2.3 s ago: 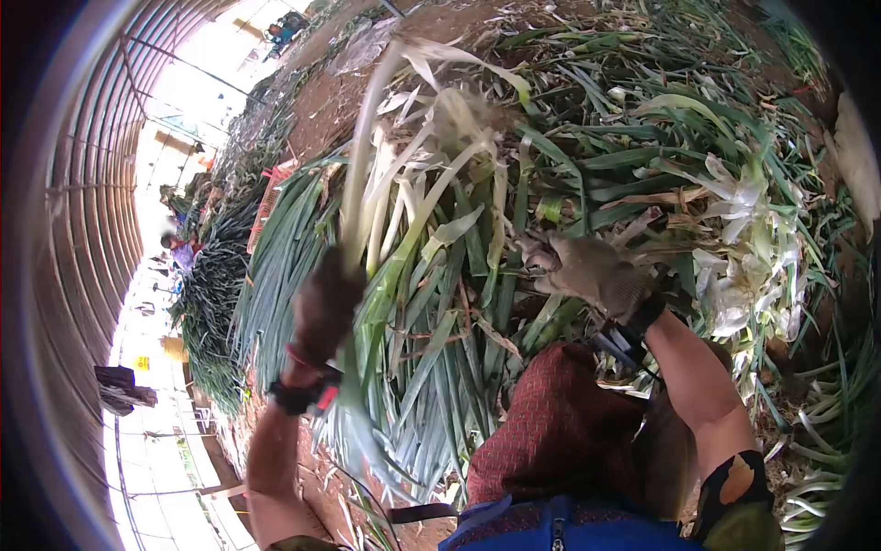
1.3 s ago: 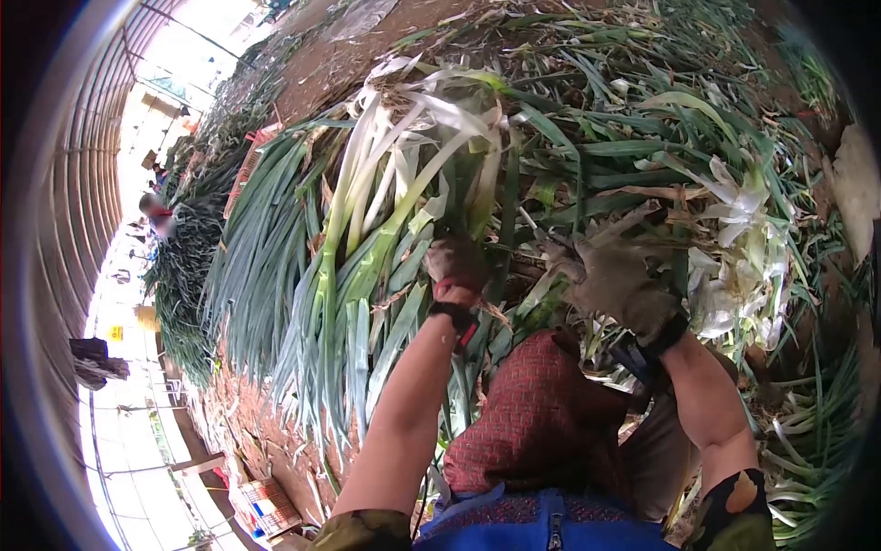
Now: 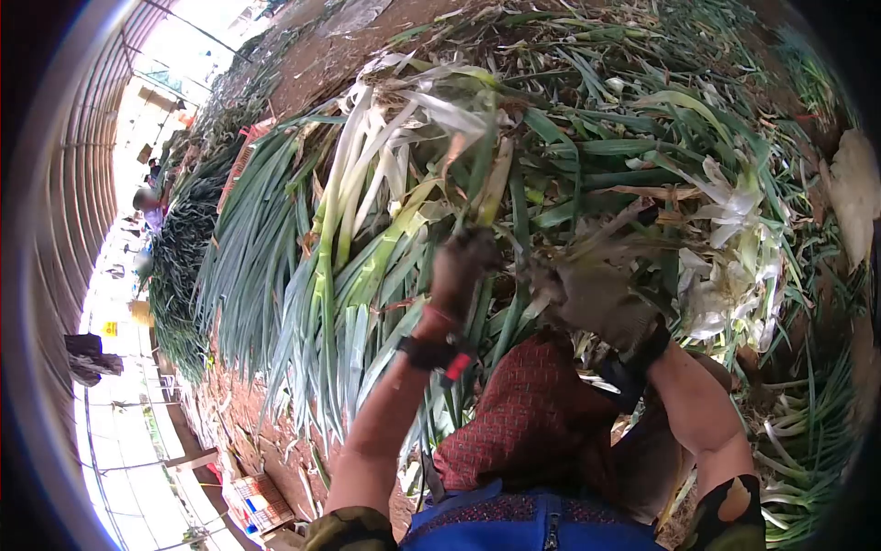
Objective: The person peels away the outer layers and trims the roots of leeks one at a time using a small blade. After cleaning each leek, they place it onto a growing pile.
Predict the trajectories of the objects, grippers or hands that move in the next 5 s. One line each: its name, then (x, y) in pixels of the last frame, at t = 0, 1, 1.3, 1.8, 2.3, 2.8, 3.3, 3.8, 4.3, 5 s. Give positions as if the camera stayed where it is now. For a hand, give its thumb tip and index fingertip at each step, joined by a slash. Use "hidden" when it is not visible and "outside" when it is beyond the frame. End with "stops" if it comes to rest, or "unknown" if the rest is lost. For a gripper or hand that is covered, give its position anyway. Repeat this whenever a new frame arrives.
small metal blade tool: (529, 273) (531, 269) (534, 272) (540, 232) (540, 224) (547, 200) (554, 185) (578, 166) (506, 292) (518, 268)
pair of thick leeks: hidden hidden hidden hidden (506, 235) (503, 253) (511, 268) (492, 245) (523, 277) (523, 277)
left hand: (483, 234)/(491, 231) (479, 242)/(475, 243) (496, 126)/(512, 129) (495, 222)/(486, 218) (503, 273)/(483, 255) (482, 304)/(486, 279) (471, 320)/(490, 308) (467, 277)/(476, 254) (482, 297)/(483, 284) (460, 267)/(454, 265)
right hand: (537, 304)/(550, 263) (553, 319)/(560, 280) (548, 311)/(557, 269) (556, 271)/(578, 241) (561, 273)/(584, 237) (563, 261)/(586, 228) (561, 239)/(589, 208) (584, 233)/(598, 201) (538, 343)/(548, 293) (540, 322)/(554, 272)

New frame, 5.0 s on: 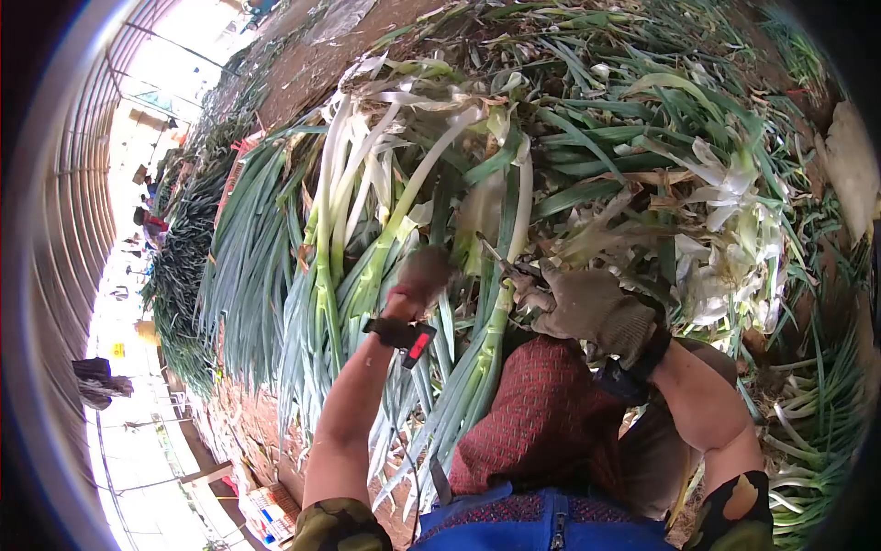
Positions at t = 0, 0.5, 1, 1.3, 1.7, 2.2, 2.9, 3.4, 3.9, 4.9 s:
small metal blade tool: (507, 266) (507, 264) (500, 269) (506, 272) (500, 287) (496, 272) (503, 230) (488, 251) (509, 217) (503, 188)
pair of thick leeks: (508, 275) (508, 275) (508, 275) (508, 275) (508, 275) (508, 275) (508, 275) (508, 275) (508, 275) (467, 271)
left hand: (453, 268)/(447, 266) (408, 37)/(439, 40) (446, 288)/(447, 265) (462, 280)/(441, 269) (455, 274)/(439, 256) (454, 251)/(455, 218) (455, 257)/(433, 244) (450, 292)/(430, 264) (457, 309)/(442, 282) (465, 313)/(457, 283)
right hand: (532, 320)/(545, 268) (526, 304)/(535, 254) (522, 317)/(528, 265) (528, 331)/(529, 270) (539, 344)/(538, 272) (541, 336)/(550, 274) (529, 298)/(541, 236) (528, 298)/(535, 242) (522, 282)/(534, 233) (511, 223)/(536, 203)

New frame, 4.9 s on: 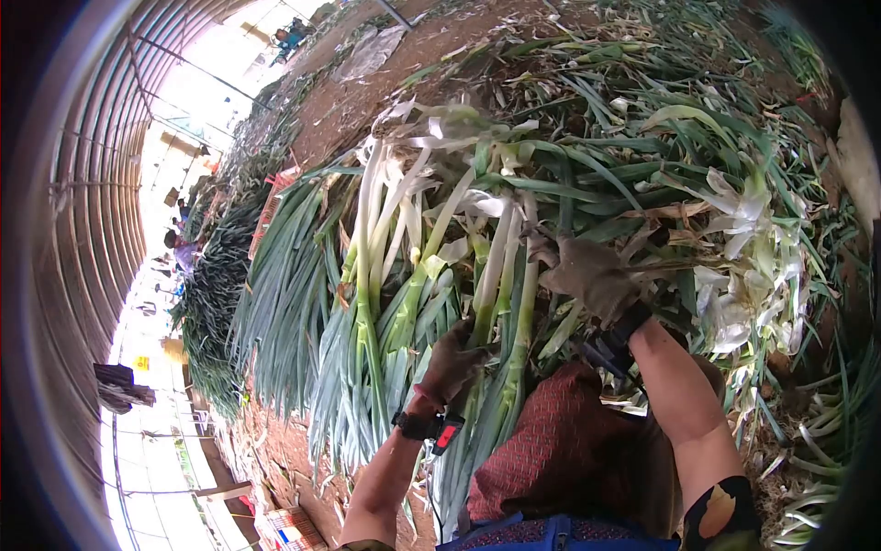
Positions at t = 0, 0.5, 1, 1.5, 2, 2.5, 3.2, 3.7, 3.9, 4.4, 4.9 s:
small metal blade tool: (530, 230) (536, 234) (617, 238) hidden hidden hidden hidden hidden hidden hidden hidden
pair of thick leeks: (496, 310) (483, 310) (505, 298) (346, 360) (216, 546) (321, 546) (346, 533) (420, 512) (453, 529) (471, 520) (500, 481)
left hand: (495, 349)/(487, 321) (480, 343)/(480, 318) (545, 313)/(514, 302) (401, 354)/(403, 320) (328, 535)/(352, 467) (374, 550)/(400, 511) (372, 550)/(405, 507) (431, 503)/(419, 477) (459, 499)/(453, 480) (459, 500)/(454, 486) (448, 505)/(438, 479)
right hand: (537, 264)/(561, 244) (549, 279)/(569, 247) (618, 271)/(648, 225) (624, 287)/(639, 233) (370, 377)/(377, 208) (718, 91)/(736, 71) (600, 253)/(578, 193) (712, 313)/(713, 213) (613, 427)/(595, 371) (802, 267)/(805, 239) (774, 335)/(784, 308)

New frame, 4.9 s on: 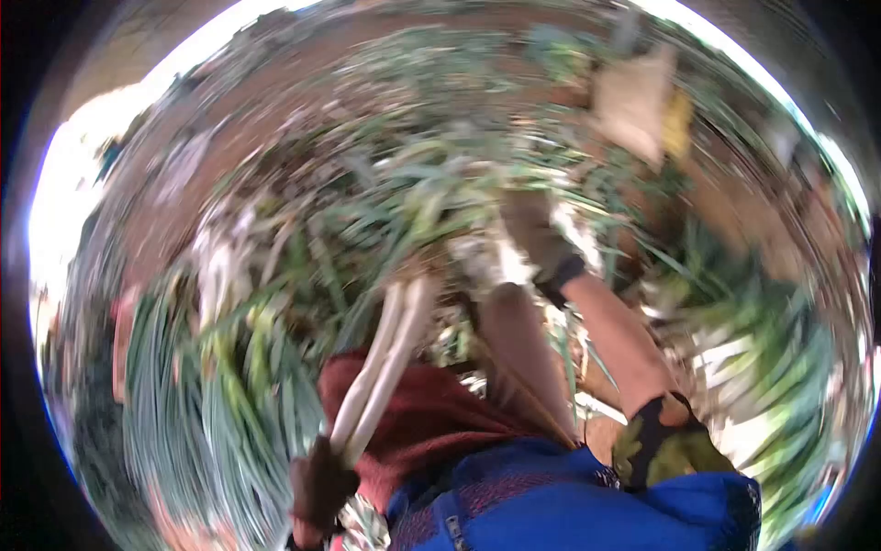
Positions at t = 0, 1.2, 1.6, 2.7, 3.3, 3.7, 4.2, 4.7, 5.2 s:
pair of thick leeks: (365, 406) (820, 369) (769, 380) hidden hidden hidden hidden hidden hidden
bunch of several leeks: (220, 331) hidden hidden (208, 337) (226, 329) (194, 335) (291, 388) (285, 395) (286, 387)
left hand: (352, 471)/(331, 450) (391, 276)/(374, 224) (262, 305)/(242, 273) (234, 339)/(218, 338) (251, 335)/(233, 336) (219, 361)/(213, 345) (325, 450)/(322, 415) (322, 463)/(314, 424) (315, 446)/(307, 425)
right hand: (496, 229)/(496, 212) (802, 369)/(813, 387) (618, 308)/(632, 284) (455, 336)/(443, 308) (445, 325)/(439, 303) (416, 318)/(404, 274) (290, 315)/(283, 248) (411, 164)/(423, 116) (341, 247)/(321, 219)

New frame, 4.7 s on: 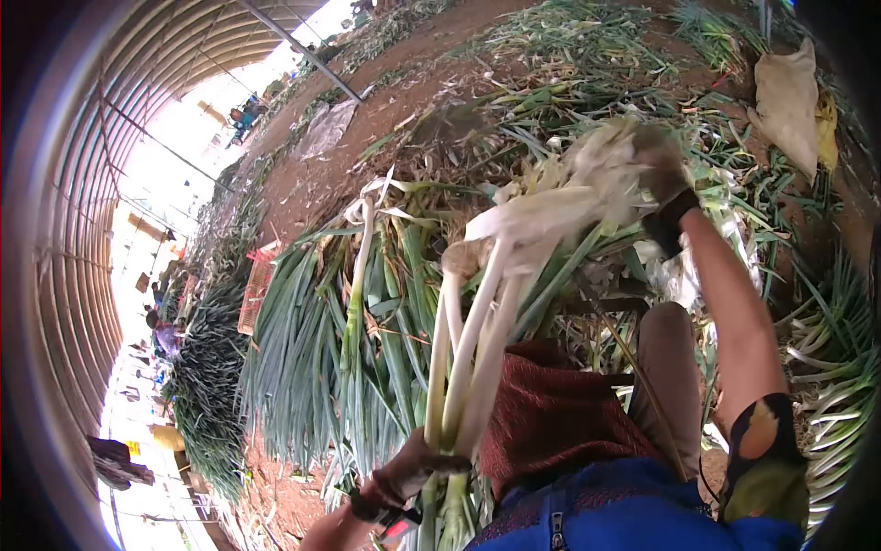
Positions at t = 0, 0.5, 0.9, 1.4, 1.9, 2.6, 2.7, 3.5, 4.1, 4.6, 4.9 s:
bunch of several leeks: (452, 399) (452, 391) (470, 403) (493, 406) (528, 430) (538, 413) (539, 411) (615, 347) hidden hidden hidden
left hand: (469, 467)/(468, 424) (466, 448)/(462, 423) (485, 462)/(481, 425) (490, 467)/(482, 444) (510, 500)/(507, 460) (521, 462)/(510, 439) (524, 459)/(511, 436) (539, 466)/(565, 410) (672, 354)/(671, 298) (638, 310)/(629, 279) (453, 328)/(449, 312)
right hand: (608, 158)/(619, 105) (547, 255)/(523, 218) (564, 217)/(566, 205) (639, 227)/(622, 176) (593, 251)/(581, 227) (611, 313)/(604, 293) (650, 252)/(648, 247) (569, 418)/(571, 405) unknown

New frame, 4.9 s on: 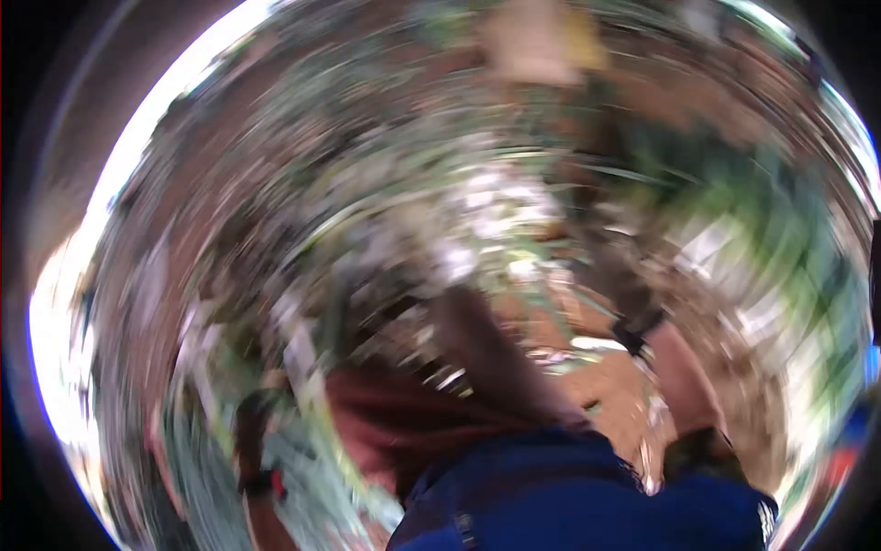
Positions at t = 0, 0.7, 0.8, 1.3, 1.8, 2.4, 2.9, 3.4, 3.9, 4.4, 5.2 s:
pair of leeks with loose skins: hidden (316, 390) (317, 388) (296, 402) (195, 395) (225, 404) (218, 406) (227, 394) (220, 390) (237, 406) (191, 424)
left hand: (269, 401)/(264, 392) (326, 411)/(314, 408) (329, 413)/(316, 409) (309, 417)/(312, 414) (207, 406)/(202, 404) (235, 409)/(222, 413) (238, 421)/(224, 405) (249, 409)/(243, 396) (239, 399)/(237, 394) (252, 416)/(247, 404) (206, 433)/(208, 424)
right hand: (573, 265)/(572, 230) (421, 323)/(403, 304) (421, 325)/(403, 303) (422, 322)/(403, 302) (423, 321)/(400, 303) (408, 326)/(392, 305) (358, 332)/(342, 296) (389, 293)/(383, 277) (376, 273)/(368, 256) (361, 305)/(364, 300) (231, 340)/(224, 342)

